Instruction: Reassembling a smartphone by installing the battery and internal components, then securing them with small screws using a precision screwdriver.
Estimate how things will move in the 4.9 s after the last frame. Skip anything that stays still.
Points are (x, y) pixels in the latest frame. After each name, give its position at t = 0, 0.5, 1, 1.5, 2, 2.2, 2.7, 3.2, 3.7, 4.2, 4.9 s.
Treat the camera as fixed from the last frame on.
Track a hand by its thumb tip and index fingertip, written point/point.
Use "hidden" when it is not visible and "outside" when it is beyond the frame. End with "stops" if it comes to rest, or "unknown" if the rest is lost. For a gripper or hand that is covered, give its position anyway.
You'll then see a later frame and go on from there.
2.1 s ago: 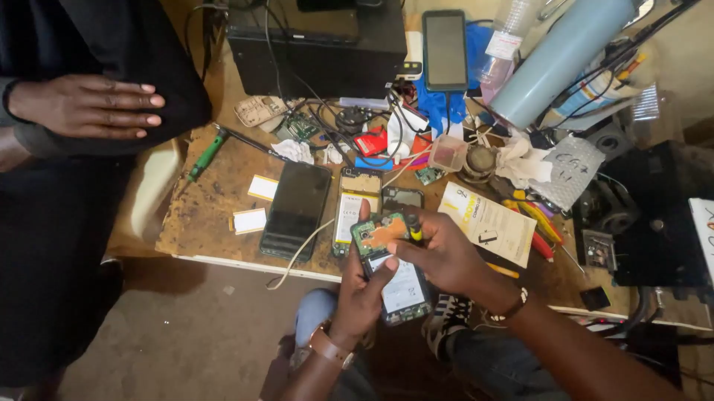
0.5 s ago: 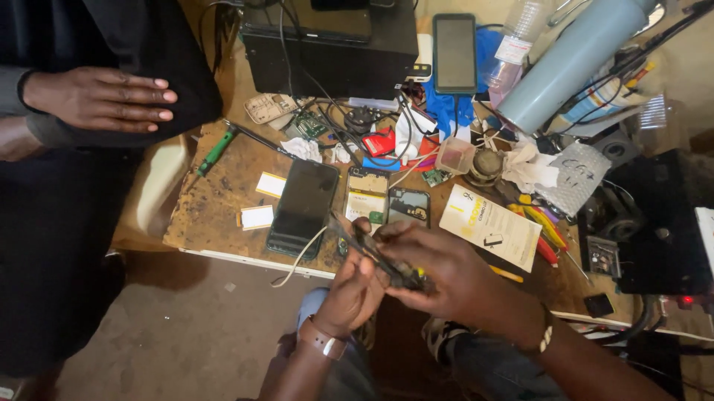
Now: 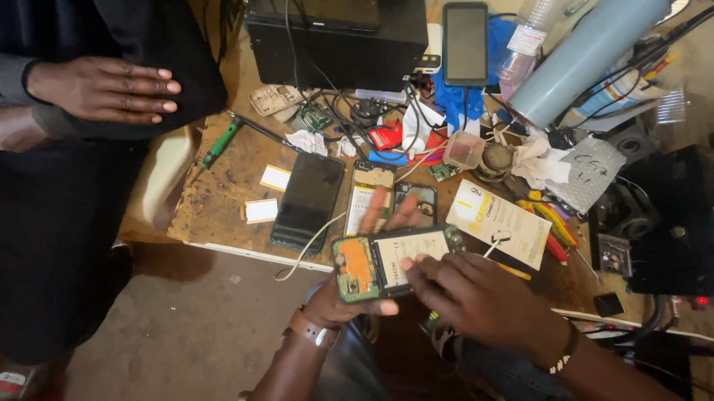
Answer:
opened smartphone with green and copper board: (396, 263) (374, 273) (357, 266) stops
yellow and black precision screwdriver: (433, 317) (419, 302) (414, 286) (411, 274) stops
left hand: (396, 306)/(383, 190) (361, 274)/(371, 260) (353, 270)/(362, 264) (360, 266)/(363, 262) (363, 265)/(367, 264) (363, 266)/(368, 263) (363, 268)/(358, 265) stops
right hand: (428, 286)/(412, 272) (406, 309)/(397, 282) (386, 291)/(379, 277) (379, 273)/(384, 280) (381, 278)/(386, 282) (381, 277)/(385, 278) (379, 267)/(385, 275) (380, 271)/(387, 277) (378, 270)/(387, 280) stops

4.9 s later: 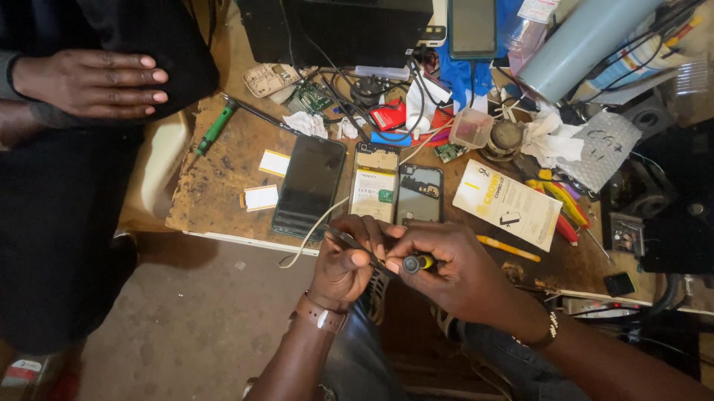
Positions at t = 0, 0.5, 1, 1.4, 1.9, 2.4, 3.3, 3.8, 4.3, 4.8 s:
opened smartphone with green and copper board: (360, 248) (360, 248) (360, 247) (359, 248) (359, 248) (359, 248) (383, 244) (392, 239) (392, 252) (393, 249)
yellow and black precision screwdriver: (422, 262) (421, 261) (421, 262) (421, 261) (420, 261) (420, 261) (428, 233) (440, 219) (433, 233) (435, 232)
left hand: (368, 254)/(362, 251) (369, 252)/(363, 249) (369, 251)/(364, 249) (370, 251)/(363, 249) (367, 252)/(361, 248) (366, 252)/(361, 249) (372, 218)/(376, 216) (328, 204)/(371, 185) (335, 202)/(386, 201) (338, 199)/(385, 194)
right hand: (384, 257)/(389, 268) (385, 256)/(392, 269) (384, 255)/(389, 268) (384, 257)/(389, 267) (381, 254)/(389, 266) (384, 255)/(391, 268) (401, 232)/(394, 238) (414, 224)/(409, 234) (406, 244)/(417, 252) (411, 246)/(419, 262)

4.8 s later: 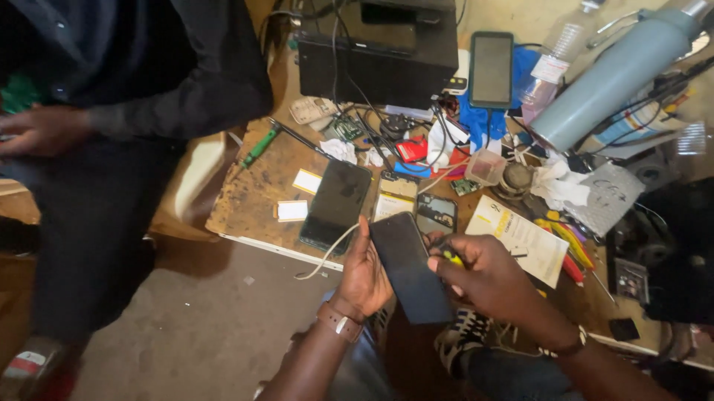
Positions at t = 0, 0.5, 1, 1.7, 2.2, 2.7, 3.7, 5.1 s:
opened smartphone with green and copper board: (409, 268) (409, 265) (409, 269) (409, 271) (409, 272) (409, 271) (429, 248) (413, 259)
yellow and black precision screwdriver: (451, 255) (453, 258) (453, 262) (452, 265) (452, 266) (452, 265) (464, 258) (465, 263)
left hand: (363, 219)/(406, 219) (367, 219)/(405, 215) (363, 219)/(403, 217) (364, 220)/(405, 221) (362, 217)/(405, 220) (364, 219)/(408, 222) (431, 276)/(399, 206) (420, 279)/(421, 234)
right hand: (427, 266)/(434, 282) (432, 261)/(437, 280) (433, 272)/(427, 281) (432, 269)/(428, 277) (431, 270)/(429, 280) (431, 273)/(431, 282) (438, 254)/(439, 256) (452, 268)/(433, 245)

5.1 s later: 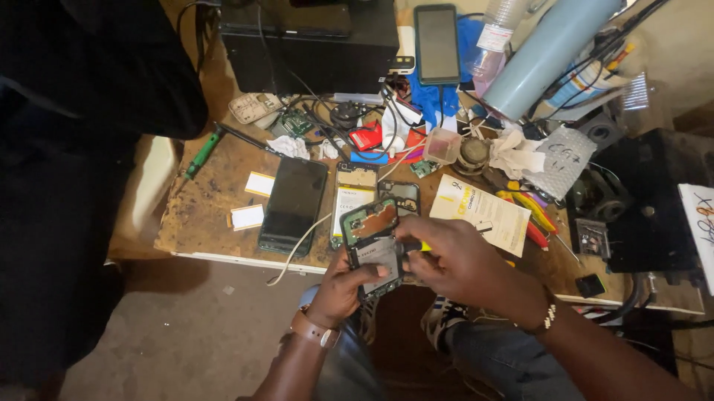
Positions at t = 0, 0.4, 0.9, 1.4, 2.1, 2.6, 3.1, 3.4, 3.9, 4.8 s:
opened smartphone with green and copper board: (374, 248) (373, 248) (379, 251) (369, 247) (570, 225) (664, 193) (633, 195) (615, 193) (605, 194) (596, 204)
yellow and black precision screwdriver: (424, 245) (423, 245) (421, 244) (502, 199) (649, 210) outside outside (713, 213) (694, 214) (686, 223)
white and yellow paper sleeve: (481, 214) (481, 214) (481, 214) (481, 214) (481, 214) (463, 187) (429, 176) (430, 180) (438, 159) (405, 191)
left hand: (385, 267)/(381, 221) (382, 267)/(379, 228) (386, 268)/(386, 230) (378, 253)/(393, 221) (431, 230)/(445, 182) (490, 215)/(512, 147) (454, 174)/(459, 155) (455, 170)/(467, 155) (475, 191)/(489, 191) (426, 201)/(430, 163)
right hand: (411, 252)/(390, 232) (420, 251)/(392, 228) (410, 255)/(388, 226) (476, 203)/(467, 175) (609, 200)/(604, 184) (709, 184)/(708, 185) (681, 199)/(684, 200) (660, 197)/(668, 198) (643, 200)/(651, 202) (644, 201)/(643, 205)

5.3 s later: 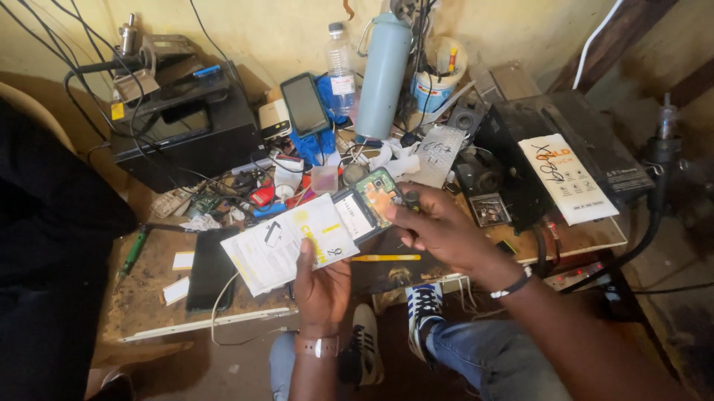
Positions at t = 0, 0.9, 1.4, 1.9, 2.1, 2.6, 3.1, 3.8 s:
opened smartphone with green and copper board: (363, 211) (385, 239) hidden hidden hidden hidden hidden hidden
yellow and black precision screwdriver: (413, 204) (403, 237) (442, 207) (482, 177) (499, 165) hidden hidden (291, 225)
white and yellow paper sleeve: (290, 243) (324, 239) (323, 237) (402, 199) (447, 219) (497, 187) (584, 168) hidden
left hand: (303, 242)/(299, 210) (298, 233)/(316, 198) (333, 232)/(353, 200) (415, 295)/(419, 227) (452, 267)/(444, 237) (465, 313)/(443, 247) (292, 297)/(301, 289) (273, 269)/(244, 253)
right hand: (388, 207)/(382, 214) (367, 269)/(375, 250) (378, 258)/(385, 199) (452, 169)/(460, 152) (459, 171)/(464, 165) (476, 191)/(514, 143) (547, 167)/(578, 140) (294, 231)/(285, 219)

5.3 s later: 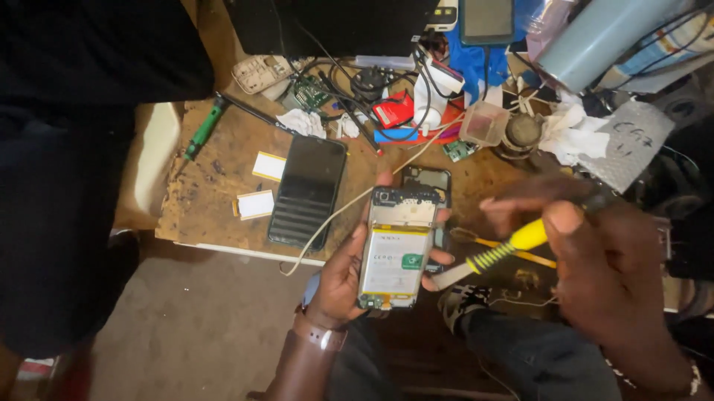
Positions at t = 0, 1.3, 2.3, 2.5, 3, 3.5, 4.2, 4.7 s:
yellow and black precision screwdriver: (515, 242) (446, 255) (431, 241) (430, 245) (445, 224) (481, 203) (471, 205) (454, 205)
opened smartphone with yellow-edged battery: (396, 250) (396, 249) (392, 242) (396, 245) (366, 230) (351, 229) (366, 246) (356, 244)
left hand: (363, 226)/(391, 175) (364, 229)/(389, 175) (362, 222)/(387, 174) (367, 223)/(392, 177) (333, 216)/(338, 164) (316, 213)/(329, 161) (337, 219)/(355, 194) (348, 218)/(354, 180)
right hand: (546, 209)/(492, 212) (433, 262)/(424, 242) (428, 256)/(410, 223) (429, 255)/(412, 227) (439, 235)/(438, 213) (470, 212)/(468, 202) (463, 218)/(461, 204) (454, 218)/(449, 199)

